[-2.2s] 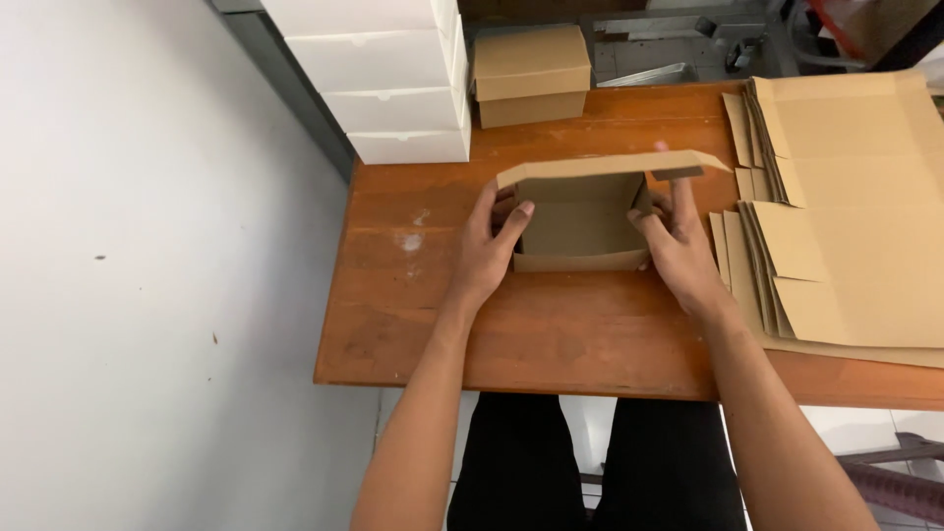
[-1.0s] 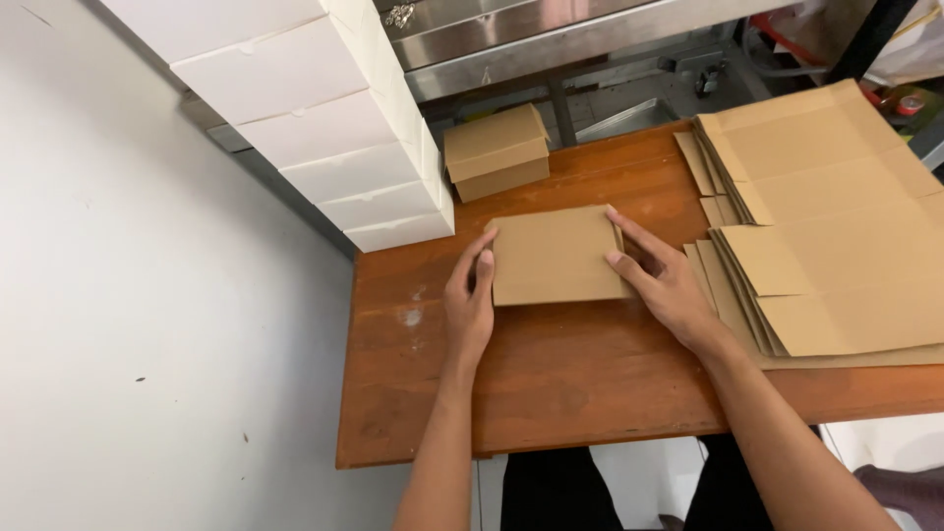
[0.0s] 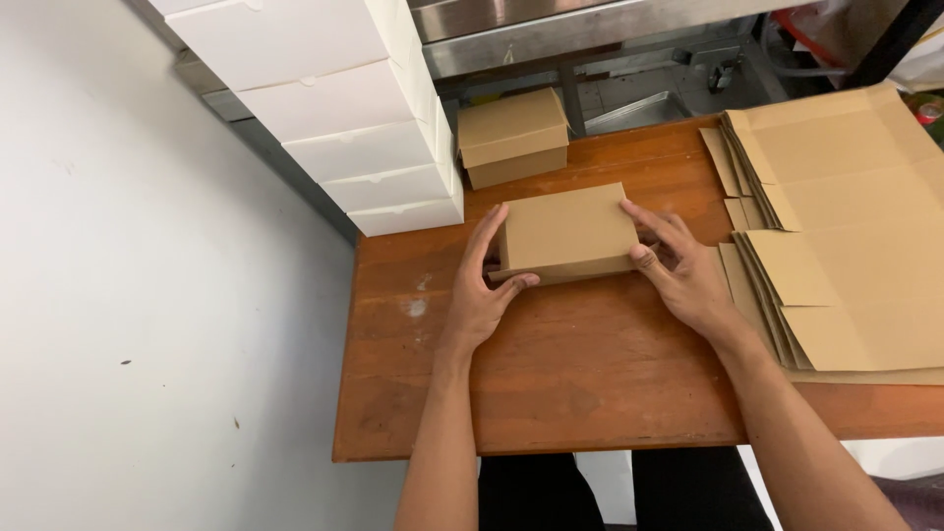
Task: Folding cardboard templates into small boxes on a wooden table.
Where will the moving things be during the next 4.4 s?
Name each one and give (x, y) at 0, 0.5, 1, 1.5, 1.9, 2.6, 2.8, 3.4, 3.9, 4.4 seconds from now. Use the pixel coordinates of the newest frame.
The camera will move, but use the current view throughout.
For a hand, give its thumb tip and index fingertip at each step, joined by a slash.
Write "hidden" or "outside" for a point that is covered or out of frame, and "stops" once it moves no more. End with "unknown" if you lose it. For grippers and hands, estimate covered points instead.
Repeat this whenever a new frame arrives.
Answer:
left hand: (545, 276)/(505, 204) (502, 253)/(489, 206) (526, 284)/(500, 219) (510, 262)/(491, 225) (519, 272)/(501, 232) (501, 255)/(504, 217) (530, 259)/(522, 214) (601, 275)/(560, 238) (567, 259)/(547, 230) (528, 249)/(509, 219)
right hand: (634, 246)/(628, 202) (626, 244)/(629, 201) (629, 241)/(629, 198) (632, 239)/(628, 202) (629, 239)/(625, 200) (624, 249)/(633, 201) (624, 251)/(628, 208) (643, 238)/(637, 208) (621, 258)/(634, 218) (605, 266)/(618, 211)

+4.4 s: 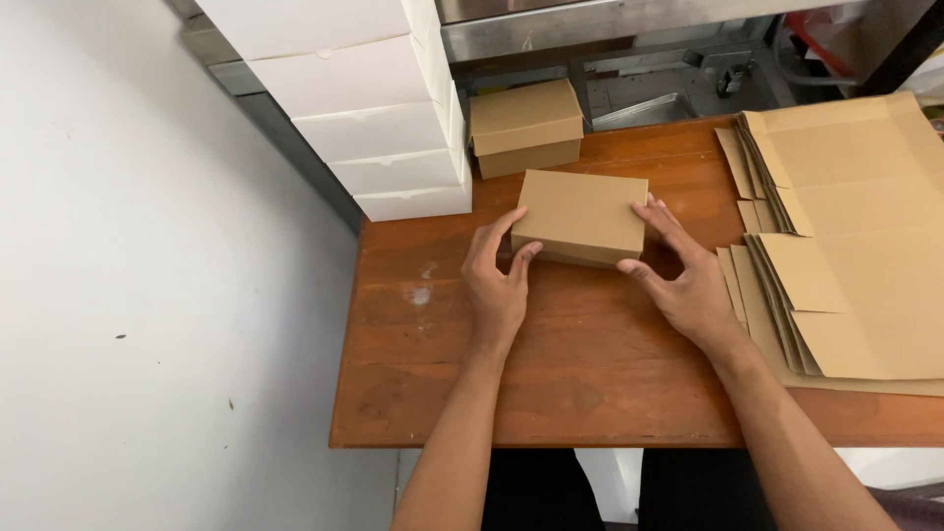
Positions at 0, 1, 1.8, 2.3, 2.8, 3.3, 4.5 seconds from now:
brown cardboard box: (581, 217) (583, 251) (585, 255) (583, 253) (580, 233) stops
brown cardboard box: (527, 127) (527, 127) (527, 146) (530, 158) stops
left hand: (539, 240)/(521, 208) (548, 301)/(542, 248) (547, 307)/(540, 247) (547, 299)/(540, 247) (546, 261)/(518, 190) (548, 261)/(525, 197) (548, 257)/(558, 231)
right hand: (618, 260)/(634, 205) (574, 134)/(568, 97) (554, 161)/(542, 136) (580, 175)/(590, 110) (618, 261)/(642, 185) (620, 265)/(649, 190) (619, 258)/(609, 228)

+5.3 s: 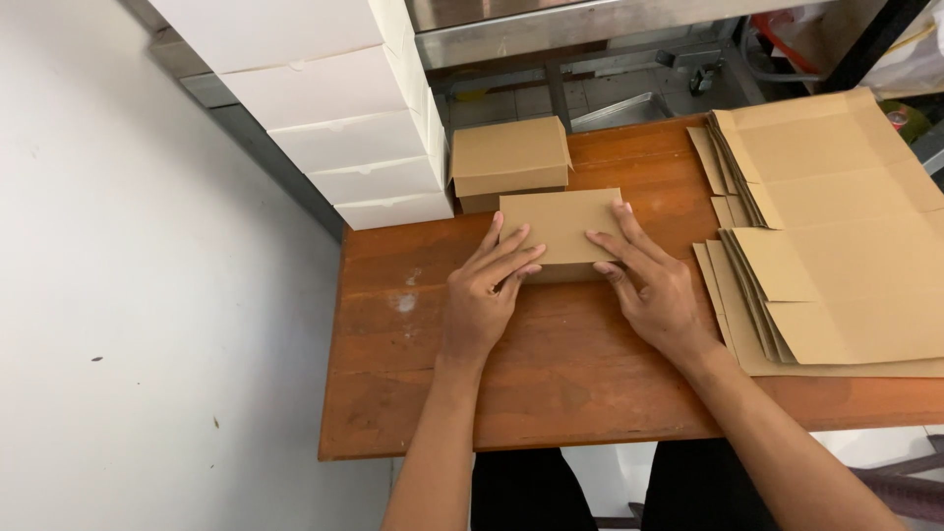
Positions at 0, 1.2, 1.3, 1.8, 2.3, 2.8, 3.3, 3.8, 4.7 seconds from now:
brown cardboard box: (561, 233) (561, 230) (562, 227) (568, 245) (584, 247) (510, 117) (497, 127) stops
left hand: (541, 266)/(547, 249) (516, 250)/(506, 205) (517, 249)/(510, 205) (532, 273)/(518, 235) (472, 244)/(485, 212) (466, 236)/(492, 236) (483, 237)/(502, 240) (490, 239)/(504, 243) (491, 243)/(502, 245)
right hand: (601, 259)/(587, 233) (617, 256)/(606, 209) (616, 249)/(611, 202) (589, 275)/(596, 212) (620, 290)/(613, 232) (543, 133)/(538, 86) (528, 153)/(521, 99) (715, 281)/(723, 225) (519, 165)/(516, 74)

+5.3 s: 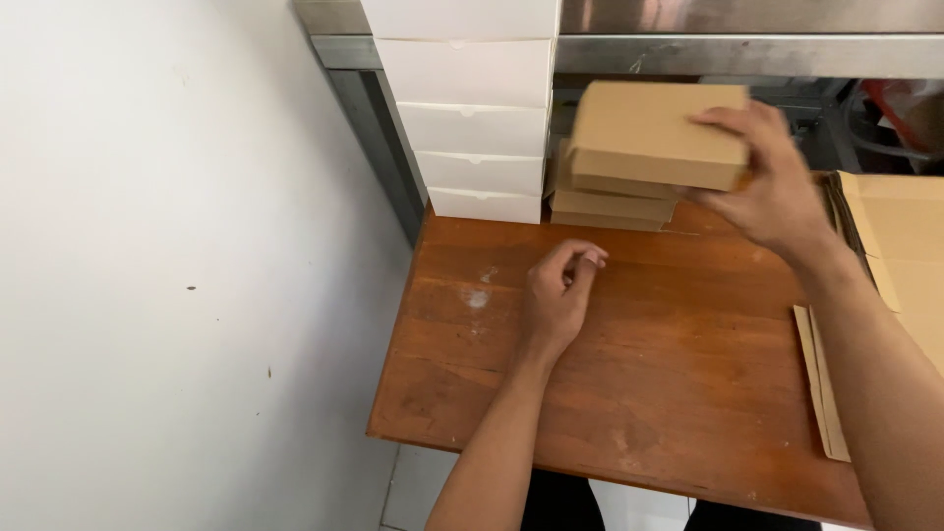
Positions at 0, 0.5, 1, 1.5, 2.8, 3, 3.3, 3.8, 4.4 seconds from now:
brown cardboard box: (658, 136) (695, 289) (701, 286) (699, 287) (707, 279) (705, 281) (702, 277) (693, 279) (669, 147)
left hand: (591, 255)/(604, 260) (646, 294)/(640, 232) (637, 299)/(645, 300) (648, 296)/(635, 314) (659, 292)/(676, 258) (663, 292)/(680, 258) (657, 287)/(666, 255) (622, 269)/(631, 249) (567, 258)/(585, 253)
right hand: (683, 198)/(696, 117) (719, 349)/(727, 282) (722, 330)/(734, 276) (712, 325)/(732, 272) (743, 322)/(784, 259) (742, 323)/(781, 259) (740, 317)/(778, 256) (725, 340)/(733, 241) (710, 195)/(722, 126)

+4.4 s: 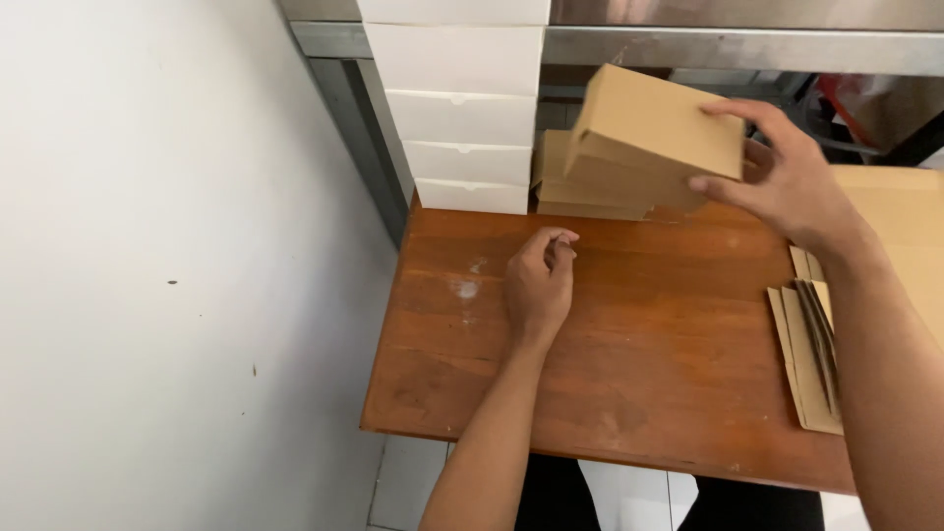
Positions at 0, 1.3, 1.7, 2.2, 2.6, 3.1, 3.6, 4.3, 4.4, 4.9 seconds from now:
brown cardboard box: (655, 137) (612, 133) (612, 133) (612, 133) (612, 133) (612, 133) (612, 133) (624, 126) (622, 125) (658, 125)
flat cardboard template: (903, 258) (903, 258) outside outside outside outside (675, 412) (663, 378) stops
left hand: (559, 247)/(575, 242) (569, 241)/(587, 242) (574, 239)/(589, 240) (570, 238)/(587, 240) (566, 236)/(583, 238) (570, 242)/(589, 243) (556, 238)/(572, 237) (633, 181)/(656, 132) (628, 184)/(651, 133) (633, 192)/(644, 160)
right hand: (696, 182)/(706, 115) (855, 408)/(885, 367) (940, 409)/(932, 407) outside outside outside (552, 522)/(586, 525) (684, 210)/(727, 139) (665, 206)/(733, 95) (694, 179)/(727, 83)

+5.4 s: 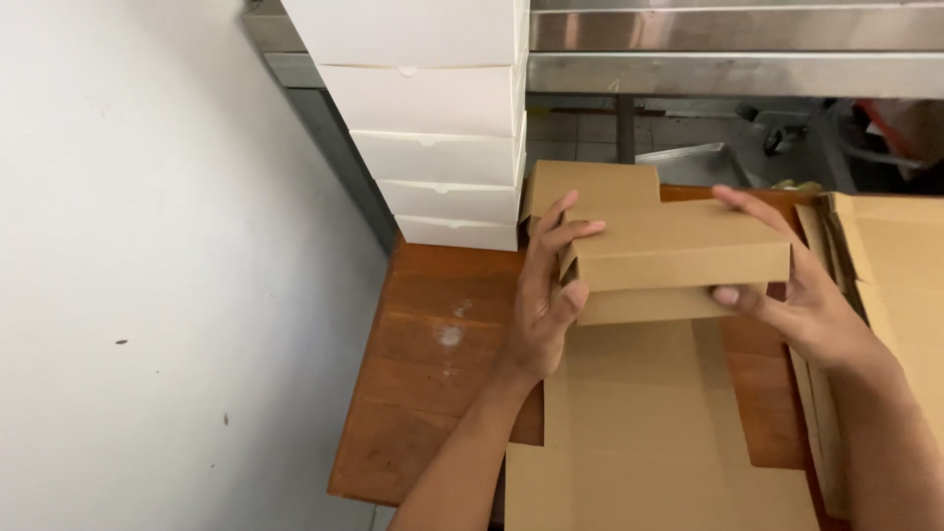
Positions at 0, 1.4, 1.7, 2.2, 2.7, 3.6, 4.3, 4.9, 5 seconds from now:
brown cardboard box: (671, 258) (693, 273) (683, 272) (707, 281) (693, 277) (683, 298) (674, 281) (684, 287) (689, 288)
left hand: (581, 283)/(600, 230) (650, 303)/(645, 265) (630, 279)/(645, 271) (641, 318)/(651, 247) (652, 324)/(610, 223) (629, 293)/(633, 238) (620, 283)/(606, 231) (629, 283)/(618, 220) (630, 285)/(621, 228)
right hand: (720, 294)/(717, 201) (788, 274)/(766, 235) (766, 301)/(755, 253) (820, 287)/(783, 239) (807, 250)/(728, 226) (726, 310)/(737, 259) (765, 292)/(770, 217) (763, 294)/(786, 235) (769, 295)/(791, 236)

